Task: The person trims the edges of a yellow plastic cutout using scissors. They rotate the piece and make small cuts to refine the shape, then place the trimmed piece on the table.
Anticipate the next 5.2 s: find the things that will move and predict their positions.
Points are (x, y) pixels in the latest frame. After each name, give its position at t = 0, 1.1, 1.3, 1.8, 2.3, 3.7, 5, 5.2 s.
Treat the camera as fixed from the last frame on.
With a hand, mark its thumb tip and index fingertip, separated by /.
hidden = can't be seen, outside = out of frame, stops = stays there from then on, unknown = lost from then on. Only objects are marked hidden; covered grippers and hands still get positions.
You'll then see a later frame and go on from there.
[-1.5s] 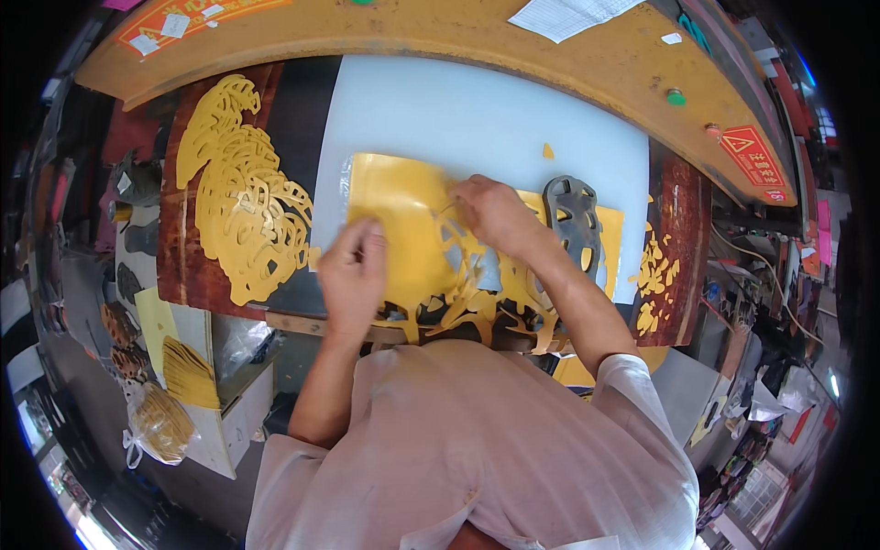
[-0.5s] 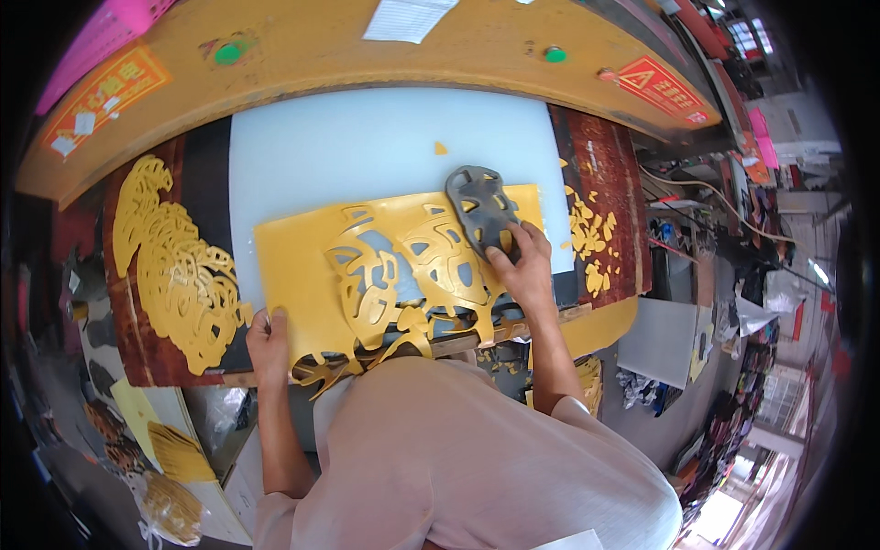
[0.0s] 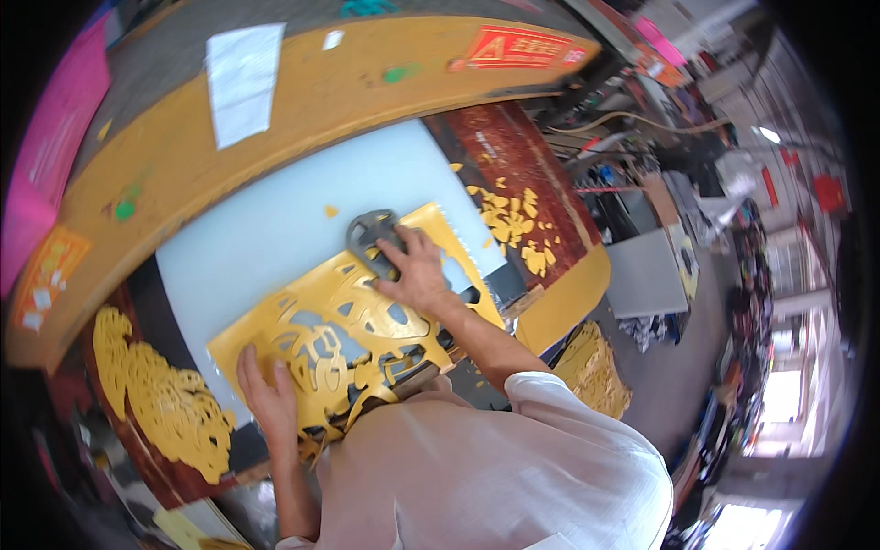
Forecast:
yellow perforated plastic sheet: (355, 323) (355, 323) (355, 323) (355, 323) (355, 323) (355, 323) (360, 301) (374, 295)
dark metal cutting die: (378, 245) (379, 246) (380, 242) (537, 164) (524, 207) (473, 159) hidden hidden
left hand: (275, 365)/(248, 345) (300, 350)/(268, 331) (297, 350)/(267, 331) (284, 359)/(256, 338) (268, 366)/(240, 345) (289, 363)/(257, 346) (297, 394)/(296, 390) (308, 396)/(315, 389)
right hand: (381, 284)/(384, 242) (378, 280)/(379, 241) (376, 282)/(375, 243) (562, 168)/(524, 152) (540, 226)/(514, 200) (475, 190)/(474, 165) (418, 219)/(413, 202) (417, 215)/(418, 195)

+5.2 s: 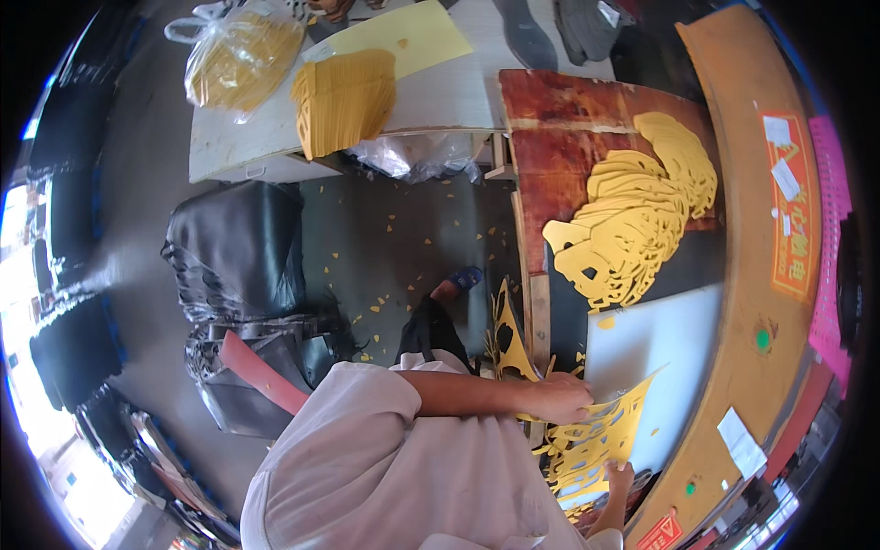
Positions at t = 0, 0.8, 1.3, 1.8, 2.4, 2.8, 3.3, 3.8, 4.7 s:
yellow perforated plastic sheet: (588, 433) (560, 498) outside (485, 532) (533, 517) (609, 452) (585, 415) (587, 422) (595, 417)
left hand: (586, 414)/(579, 407) (566, 452)/(569, 429) outside/(548, 528) (514, 545)/(509, 524) (549, 530)/(530, 512) (652, 382)/(637, 376) (600, 349)/(621, 331) (583, 372)/(622, 329) (589, 375)/(618, 343)
right hand: (609, 461)/(618, 462) (509, 537)/(506, 538) outside/(428, 548) outside outside (647, 518)/(659, 515) (596, 493)/(605, 500) (603, 503)/(608, 505) (622, 500)/(623, 475)

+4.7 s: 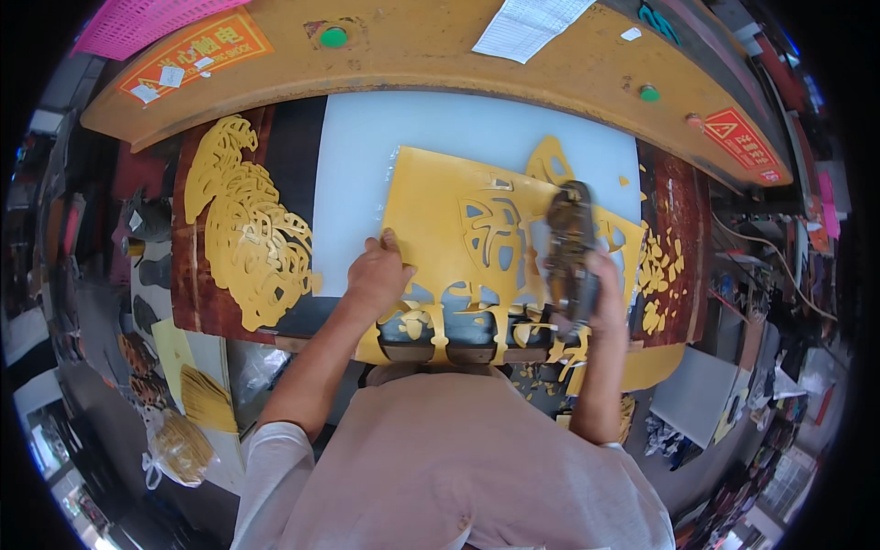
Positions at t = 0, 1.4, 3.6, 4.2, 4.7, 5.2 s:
dark metal cutting die: (571, 254) (469, 219) (448, 212) stops
sliding press table with white cutting board: (461, 192) (461, 192) (461, 192) (461, 192) (465, 217) (463, 227)
left hand: (411, 271)/(384, 231) (409, 277)/(391, 237) (401, 276)/(382, 234) (417, 293)/(406, 265) (374, 336)/(372, 331) (402, 335)/(384, 341)
right hand: (593, 255)/(570, 232) (452, 244)/(468, 175) (521, 217)/(542, 203) (538, 222)/(548, 198) (551, 215)/(561, 192) (552, 215)/(561, 193)

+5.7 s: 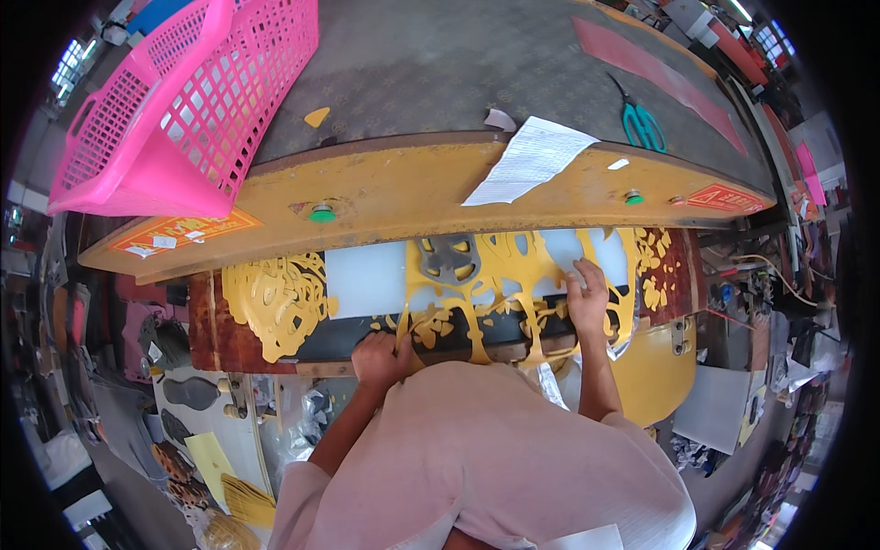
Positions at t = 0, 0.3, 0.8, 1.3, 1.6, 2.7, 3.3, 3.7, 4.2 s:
sliding press table with white cutting board: (461, 282) (450, 266) (469, 227) (470, 225) (468, 224) (453, 233) (457, 235) (460, 245) (460, 242)
left hand: (408, 338)/(395, 353) (395, 304)/(385, 315) (388, 282)/(378, 291) (385, 284)/(376, 291) (387, 283)/(377, 292) (395, 262)/(384, 269) (394, 272)/(383, 280) (403, 310)/(393, 317) (403, 299)/(392, 308)
right hand: (572, 278)/(577, 264) (561, 253)/(563, 243) (657, 166)/(656, 156) (672, 148)/(692, 146) (688, 144)/(679, 149) (636, 211)/(627, 218) (657, 197)/(640, 198) (661, 209)/(643, 209) (654, 206)/(637, 207)

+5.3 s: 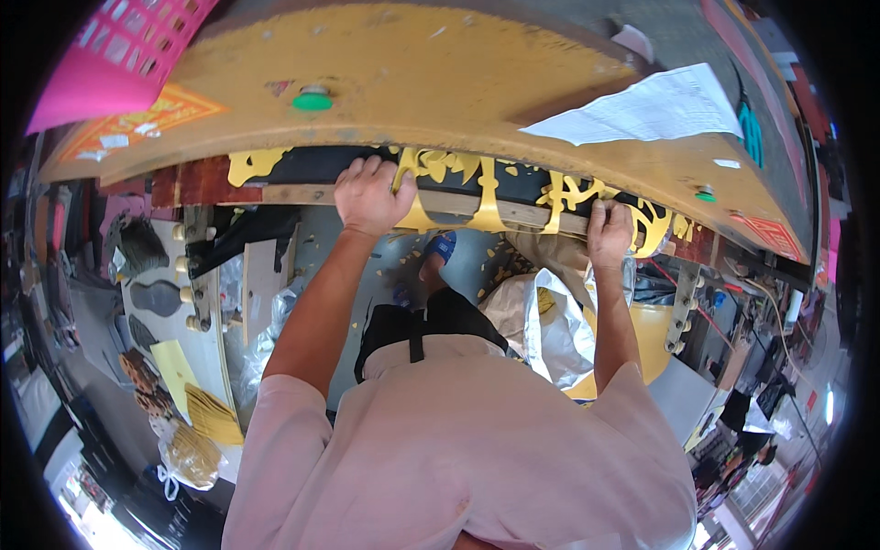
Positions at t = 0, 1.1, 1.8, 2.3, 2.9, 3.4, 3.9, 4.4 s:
yellow perforated plastic sheet: (502, 195) (543, 269) (517, 275) (496, 278) (518, 284) (519, 280) (531, 282) (525, 297)
dark metal cutting die: hidden (462, 234) (592, 320) (625, 359) (675, 305) stops
sliding press table with white cutting board: (447, 181) (481, 214) stops
yellow shoe-upper cutout: hidden hidden hidden (475, 274) (453, 268) (428, 279) (457, 273) (451, 296)
left hand: (407, 174)/(393, 180) (412, 261)/(424, 272) (423, 281)/(425, 278) (435, 257)/(428, 249) (410, 256)/(422, 252) (379, 283)/(400, 266) (498, 343)/(486, 304) (482, 352)/(468, 351)
right hand: (598, 202)/(603, 207) (428, 278)/(454, 231) (618, 341)/(609, 299) (638, 377)/(637, 339) (675, 298)/(681, 288) (481, 321)/(491, 277) (500, 325)/(499, 283) (492, 322)/(497, 286)

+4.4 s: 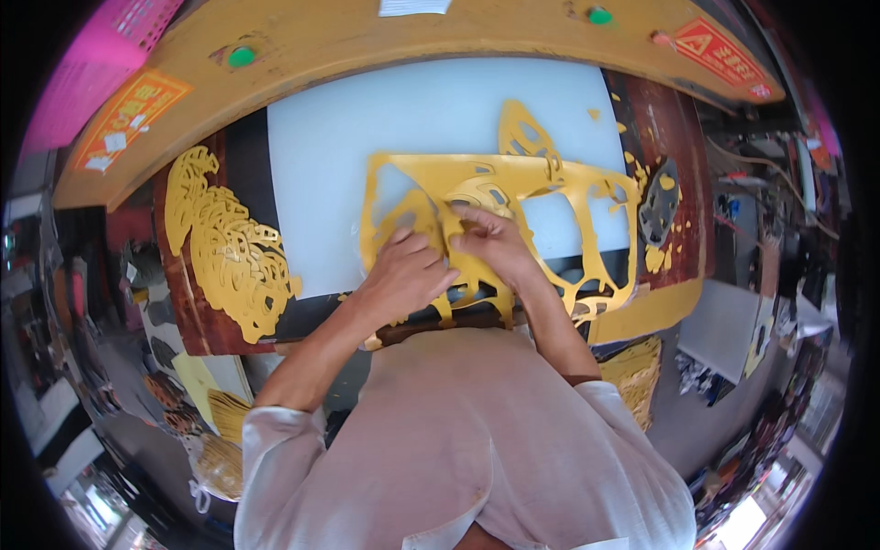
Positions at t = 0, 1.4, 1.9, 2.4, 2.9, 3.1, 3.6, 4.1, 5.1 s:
yellow perforated plastic sheet: (509, 236) (520, 238) (522, 246) (531, 258) (540, 254) (539, 254) (534, 252) (526, 257) (531, 266)
yellow shoe-upper cutout: (406, 227) (441, 195) (453, 201) (458, 234) (464, 221) (454, 211) (464, 217) (446, 232) (531, 241)
yellow shoe-upper cutout: (525, 133) (525, 133) (525, 133) (525, 133) (525, 133) (525, 133) (525, 133) (525, 133) (567, 208)
left hand: (447, 270)/(434, 274) (451, 193)/(432, 183) (459, 186)/(449, 165) (443, 186)/(430, 204) (504, 205)/(488, 182) (467, 151)/(464, 170) (475, 181)/(472, 203) (435, 193)/(435, 209) (560, 213)/(540, 230)
right hand: (454, 243)/(455, 212) (470, 220)/(471, 187) (488, 211)/(481, 195) (544, 184)/(542, 189) (574, 189)/(569, 200) (580, 170)/(574, 185) (618, 196)/(622, 173) (563, 217)/(556, 211) (576, 251)/(573, 263)

